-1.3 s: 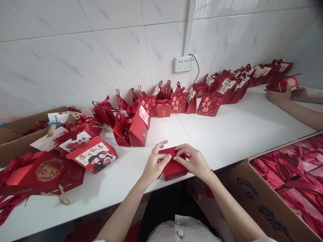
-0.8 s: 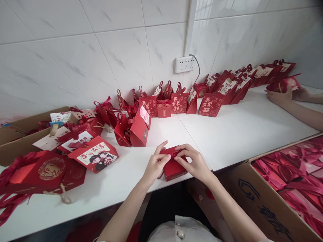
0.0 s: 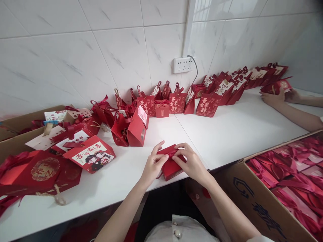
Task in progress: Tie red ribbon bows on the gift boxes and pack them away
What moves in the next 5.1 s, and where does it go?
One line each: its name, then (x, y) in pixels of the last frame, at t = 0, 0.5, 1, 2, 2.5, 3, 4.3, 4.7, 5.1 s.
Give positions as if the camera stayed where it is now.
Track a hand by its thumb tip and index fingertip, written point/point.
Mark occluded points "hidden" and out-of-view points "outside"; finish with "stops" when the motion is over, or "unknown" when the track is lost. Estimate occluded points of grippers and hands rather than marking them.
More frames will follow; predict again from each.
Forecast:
red gift box with ribbon bow and cord handles: (171, 163) (172, 161) (175, 162) (171, 162) (171, 162) (175, 163) (176, 167) stops
left hand: (167, 154)/(171, 164) (165, 165)/(168, 164) (164, 165)/(163, 169) (160, 161)/(160, 170) (159, 162)/(159, 170) (160, 155)/(160, 154) (167, 165)/(162, 173) (164, 165)/(162, 173) (163, 166)/(162, 173)
right hand: (175, 155)/(174, 159) (182, 159)/(183, 164) (189, 151)/(189, 158) (183, 156)/(186, 164) (186, 156)/(188, 165) (186, 147)/(185, 150) (185, 162)/(191, 172) (186, 159)/(193, 169) (186, 159)/(192, 169)

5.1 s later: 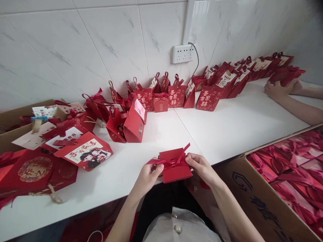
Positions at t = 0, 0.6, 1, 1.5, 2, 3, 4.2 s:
red gift box with ribbon bow and cord handles: (175, 165) (176, 166) (175, 167) (174, 167) (175, 168) (176, 157) (166, 157)
left hand: (162, 163)/(161, 169) (165, 167)/(169, 164) (167, 150)/(164, 157) (168, 148)/(162, 153) (154, 157)/(158, 150) (162, 152)/(162, 154) (172, 172)/(170, 182)
right hand: (186, 156)/(192, 165) (179, 145)/(180, 148) (172, 147)/(178, 149) (174, 145)/(178, 152) (198, 168)/(201, 157) (186, 172)/(190, 168) (183, 175)/(178, 179)

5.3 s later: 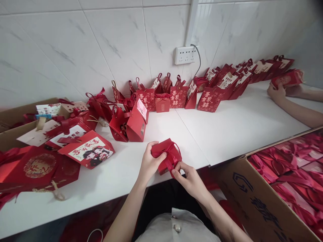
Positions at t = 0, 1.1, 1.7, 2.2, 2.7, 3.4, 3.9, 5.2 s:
left hand: (165, 151)/(159, 143) (164, 151)/(158, 144) (165, 150)/(159, 144) (165, 149)/(159, 144) (154, 148)/(153, 152) (150, 151)/(151, 160) (150, 152)/(150, 160) (155, 162)/(151, 169)
right hand: (173, 169)/(177, 177) (183, 159)/(179, 174) (180, 164)/(186, 174) (186, 161)/(188, 169) (164, 141)/(172, 147) (172, 146)/(174, 155) (173, 145)/(176, 155) (166, 174)/(167, 139)

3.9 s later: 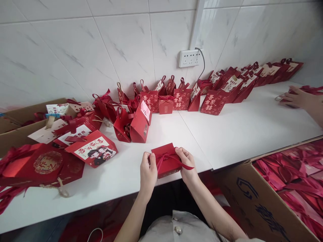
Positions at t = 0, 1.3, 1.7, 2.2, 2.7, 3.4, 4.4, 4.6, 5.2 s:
red gift box with ribbon bow and cord handles: (166, 160) (163, 159) (166, 156) (168, 155) (180, 161) (206, 176) outside hidden outside
left hand: (152, 152)/(152, 161) (157, 163)/(153, 170) (156, 157)/(152, 162) (160, 165)/(155, 177) (146, 156)/(148, 154) (213, 205)/(227, 215) (245, 174)/(243, 175) (254, 177)/(254, 173) (258, 188)/(275, 188)
right hand: (176, 146)/(178, 157) (168, 176)/(170, 140) (170, 169)/(174, 137) (171, 168)/(178, 137) (181, 175)/(196, 146) (202, 188)/(237, 163) unknown

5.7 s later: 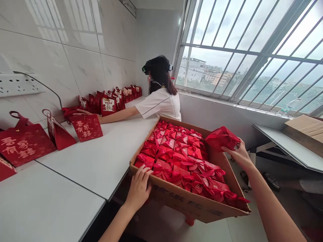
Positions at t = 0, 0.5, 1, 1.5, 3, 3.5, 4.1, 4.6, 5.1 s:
red gift box with ribbon bow and cord handles: (221, 140) (212, 138) (205, 136) (206, 137) hidden hidden hidden hidden hidden
left hand: (146, 181)/(153, 172) (144, 182)/(153, 173) (144, 182)/(153, 173) (146, 182)/(153, 173) (129, 195)/(122, 177) unknown
right hand: (220, 147)/(230, 138) (213, 142)/(218, 133) (208, 142)/(210, 131) (206, 138)/(208, 134) (128, 158)/(121, 156) outside unknown

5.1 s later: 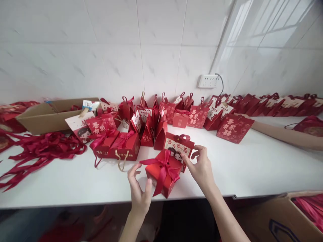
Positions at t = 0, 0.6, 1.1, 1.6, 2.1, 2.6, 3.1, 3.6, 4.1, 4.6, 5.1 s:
square red gift box with gold emblem and ribbon: (163, 175) (170, 168) (180, 167) (179, 166) (175, 177) (183, 183) (179, 168) (182, 177) (182, 178) (183, 178) (178, 170)
triangular red gift box with cartoon couple picture: (178, 149) (181, 132) (174, 127) stops
left hand: (148, 179)/(139, 166) (158, 175)/(159, 168) (164, 181)/(165, 182) (163, 161)/(160, 173) (133, 146)/(132, 150) (164, 115)/(172, 110) (148, 108)/(151, 98) (149, 119)/(150, 110) (176, 101)/(174, 105) (176, 103)/(174, 108) (171, 154)/(170, 155)
right hand: (183, 153)/(191, 150) (189, 130)/(190, 125) (182, 134)/(180, 130) (190, 175)/(191, 190) (231, 145)/(235, 156) (199, 117)/(188, 117) (222, 112)/(214, 108) (221, 122)/(228, 107) (199, 109)/(196, 111) (206, 115)/(202, 118) (192, 168)/(198, 177)

